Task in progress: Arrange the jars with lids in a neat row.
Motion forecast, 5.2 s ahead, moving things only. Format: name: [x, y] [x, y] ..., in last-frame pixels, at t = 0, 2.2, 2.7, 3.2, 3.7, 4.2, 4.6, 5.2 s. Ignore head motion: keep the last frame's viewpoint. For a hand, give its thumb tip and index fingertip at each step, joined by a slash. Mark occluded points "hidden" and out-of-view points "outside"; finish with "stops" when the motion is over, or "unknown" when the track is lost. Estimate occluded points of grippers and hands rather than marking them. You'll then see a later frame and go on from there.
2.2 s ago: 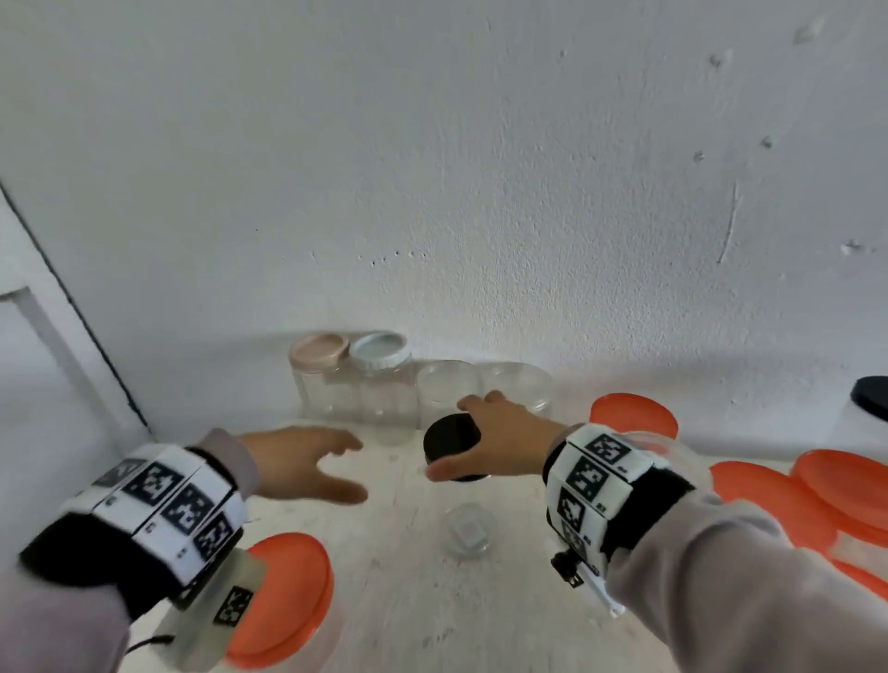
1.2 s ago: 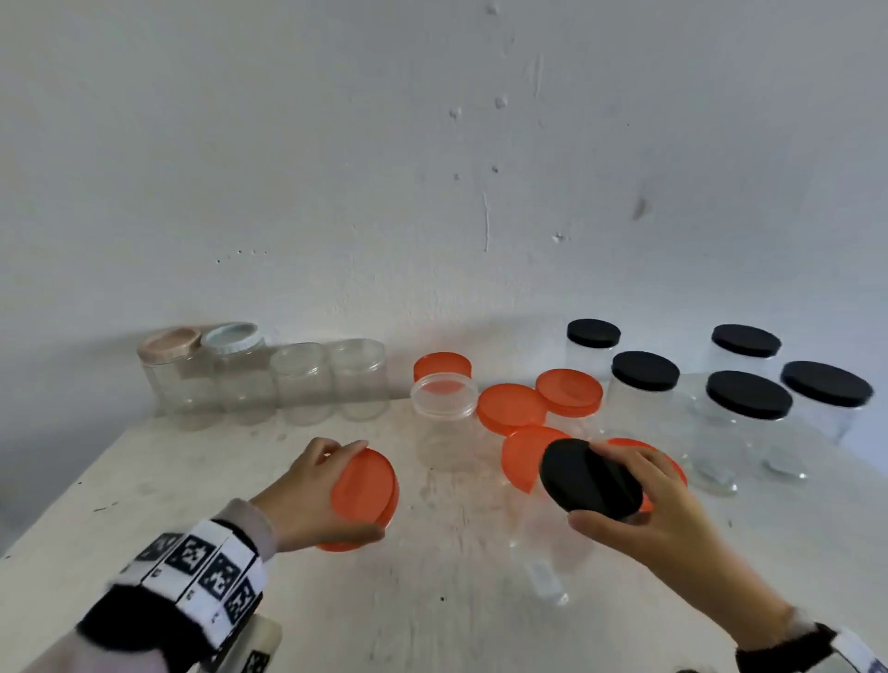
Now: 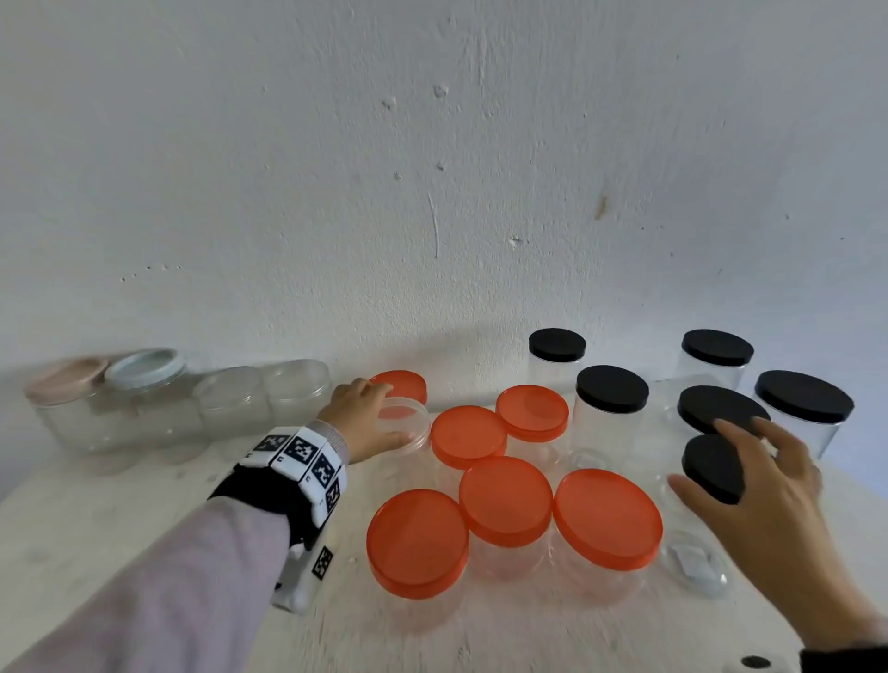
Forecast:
clear jar with orange lid: [419, 558] [419, 558] [432, 558] [370, 403] [395, 368] [391, 361] [392, 366] [377, 367]
clear jar with orange lid: [400, 393] [400, 393] [400, 393] [400, 393] [400, 393] [400, 393] [394, 414] [381, 415]
clear jar with orange lid: [468, 450] [468, 450] [468, 450] [468, 450] [468, 450] [468, 450] [463, 461] [448, 436]
clear jar with orange lid: [505, 516] [505, 516] [489, 510] [474, 404] [459, 396] [464, 402] [472, 407] [454, 384]
clear jar with transparent lid: [401, 438] [251, 339] [239, 341] stops
left hand: [415, 435]/[390, 381] [283, 351]/[244, 299] [429, 603]/[426, 474] [386, 418]/[357, 350] [413, 372]/[378, 329] [411, 368]/[354, 310] [409, 415]/[343, 368] [402, 411]/[348, 387]
right hand: [665, 486]/[705, 426] [388, 558]/[425, 456] [470, 545]/[500, 442] [450, 423]/[495, 357] [433, 395]/[492, 346] [443, 435]/[524, 384] [442, 469]/[509, 431] [422, 440]/[478, 410]

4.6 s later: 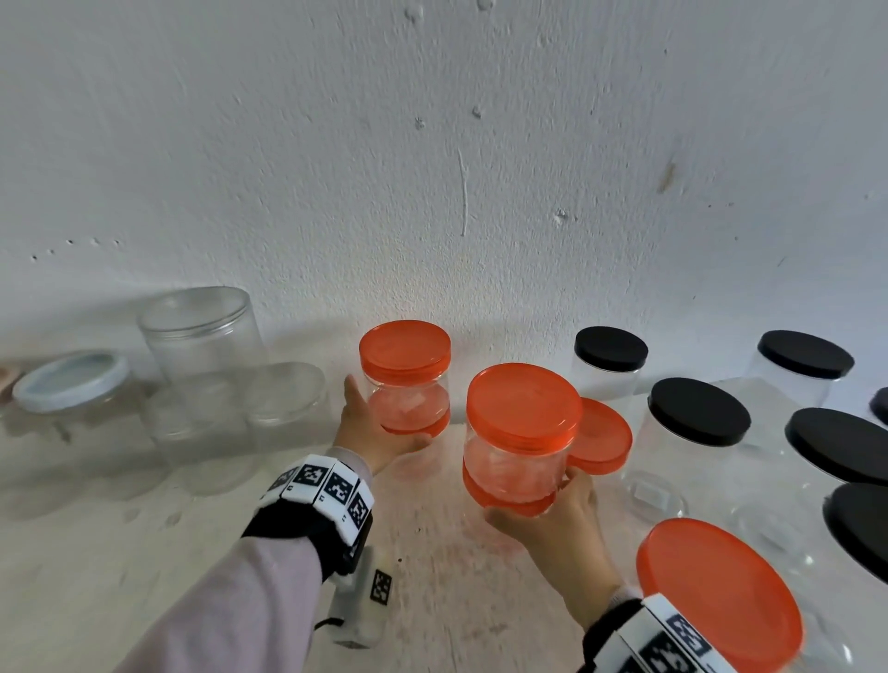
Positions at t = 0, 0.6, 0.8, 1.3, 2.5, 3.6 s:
clear jar with orange lid: [407, 373] [388, 375] [382, 372] [367, 363] stops
clear jar with orange lid: [412, 437] [394, 437] [388, 432] [374, 422] stops
clear jar with orange lid: [509, 505] [484, 468] [468, 433] [453, 416] [451, 406] [451, 406]
clear jar with orange lid: [520, 434] [493, 403] [473, 374] [456, 359] [453, 349] [453, 349]
clear jar with orange lid: [717, 606] [717, 606] [717, 606] [717, 606] [717, 606] [675, 536]
left hand: [431, 437]/[343, 375] [420, 431]/[349, 399] [415, 428]/[348, 402] [396, 420]/[337, 406] [484, 484]/[457, 441] [732, 568]/[608, 421]
right hand: [482, 516]/[559, 459] [451, 474]/[517, 432] [437, 441]/[503, 410] [424, 421]/[481, 393] [539, 488]/[566, 438] [863, 561]/outside

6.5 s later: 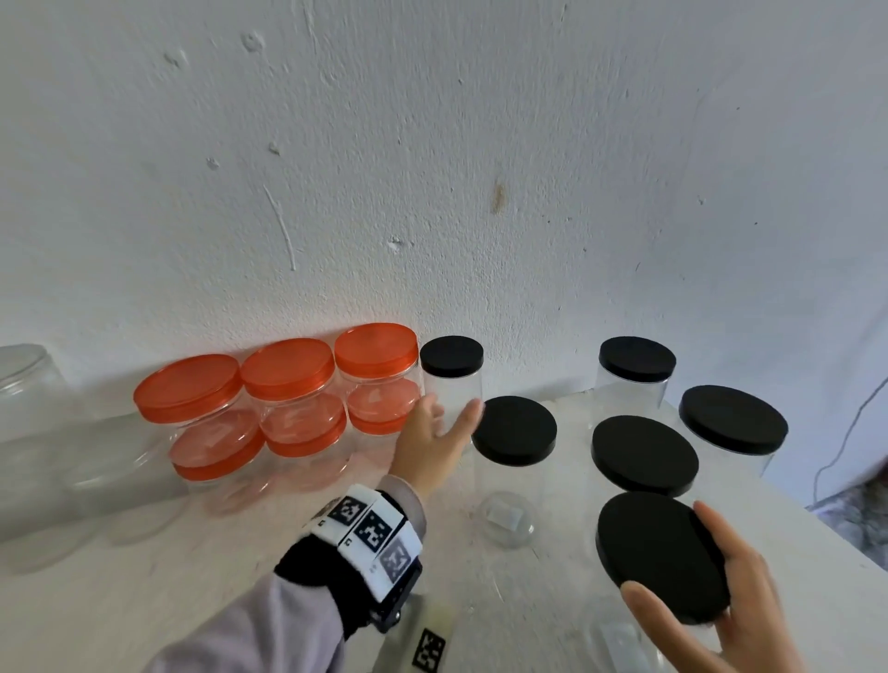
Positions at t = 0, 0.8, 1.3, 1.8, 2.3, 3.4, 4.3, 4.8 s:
clear jar with black lid: [649, 599] [519, 400] [505, 361] [490, 363] [494, 343] stops
clear jar with black lid: [452, 393] [449, 390] [449, 390] [449, 390] [442, 383] [429, 363] stops
clear jar with black lid: [512, 472] [383, 469] stops
clear jar with black lid: [631, 391] [631, 391] [631, 391] [631, 391] [631, 391] [631, 391] [631, 391] [619, 376]
clear jar with black lid: [635, 482] [635, 482] [635, 482] [635, 482] [635, 482] [617, 491] [509, 408] [513, 407]
left hand: [484, 404]/[440, 386] [412, 453]/[364, 396] [409, 456]/[360, 390] [410, 457]/[359, 389] [410, 457]/[358, 389] [406, 458]/[353, 394] [407, 459]/[358, 396] [408, 460]/[361, 397]
right hand: [617, 585]/[671, 498] [496, 362]/[559, 338] [493, 332]/[543, 321] [492, 323]/[529, 314] [429, 368]/[470, 336] [582, 470]/[619, 411] [506, 346]/[536, 327] [600, 360]/[639, 352]

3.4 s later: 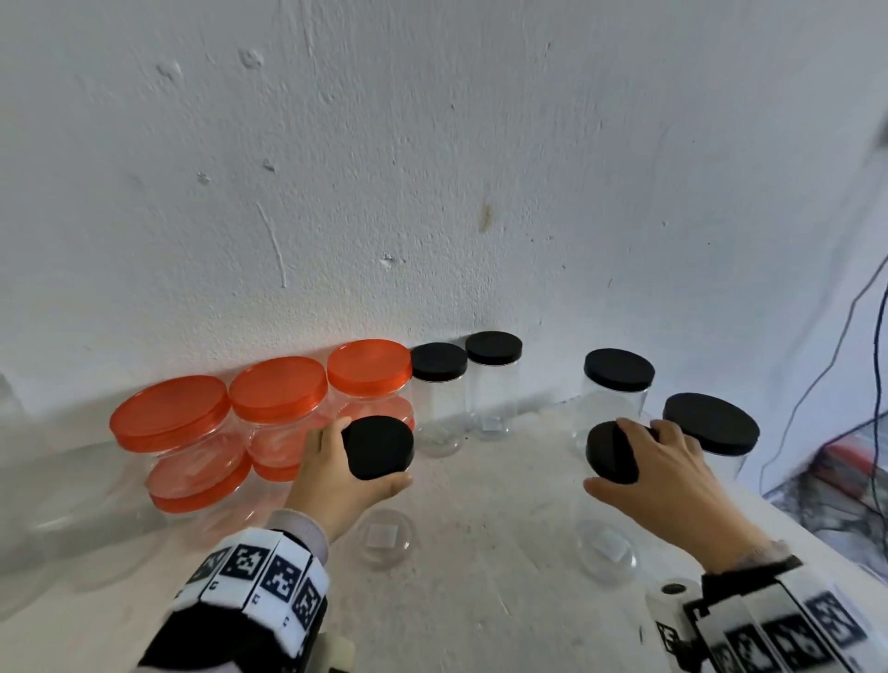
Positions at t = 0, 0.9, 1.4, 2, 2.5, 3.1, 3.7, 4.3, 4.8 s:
clear jar with black lid: [382, 490] [380, 492] [381, 490] [381, 486] [383, 487] [382, 491] [449, 454] [463, 433] [466, 432]
clear jar with black lid: [612, 400] [612, 400] [605, 387] [535, 360] [534, 360] [548, 344] stops
clear jar with black lid: [615, 497] [503, 421] [507, 420] [507, 420] [507, 420] [507, 420] [507, 420] [507, 420] [517, 412]
clear jar with black lid: [706, 447] [706, 447] [706, 447] [706, 447] [706, 447] [693, 460] [592, 402] [570, 394] [576, 395]
left hand: [410, 477]/[349, 414] [411, 477]/[356, 415] [413, 478]/[359, 416] [414, 480]/[358, 411] [415, 478]/[361, 412] [413, 474]/[355, 417] [483, 432]/[416, 391] [494, 406]/[425, 373] [497, 411]/[430, 376]
right hand: [582, 479]/[611, 421] [501, 361]/[526, 342] [584, 372]/[618, 363] [523, 345]/[545, 334] [541, 340]/[558, 314] [683, 429]/[732, 391] [579, 388]/[609, 357] [555, 374]/[573, 360] [501, 390]/[515, 350]

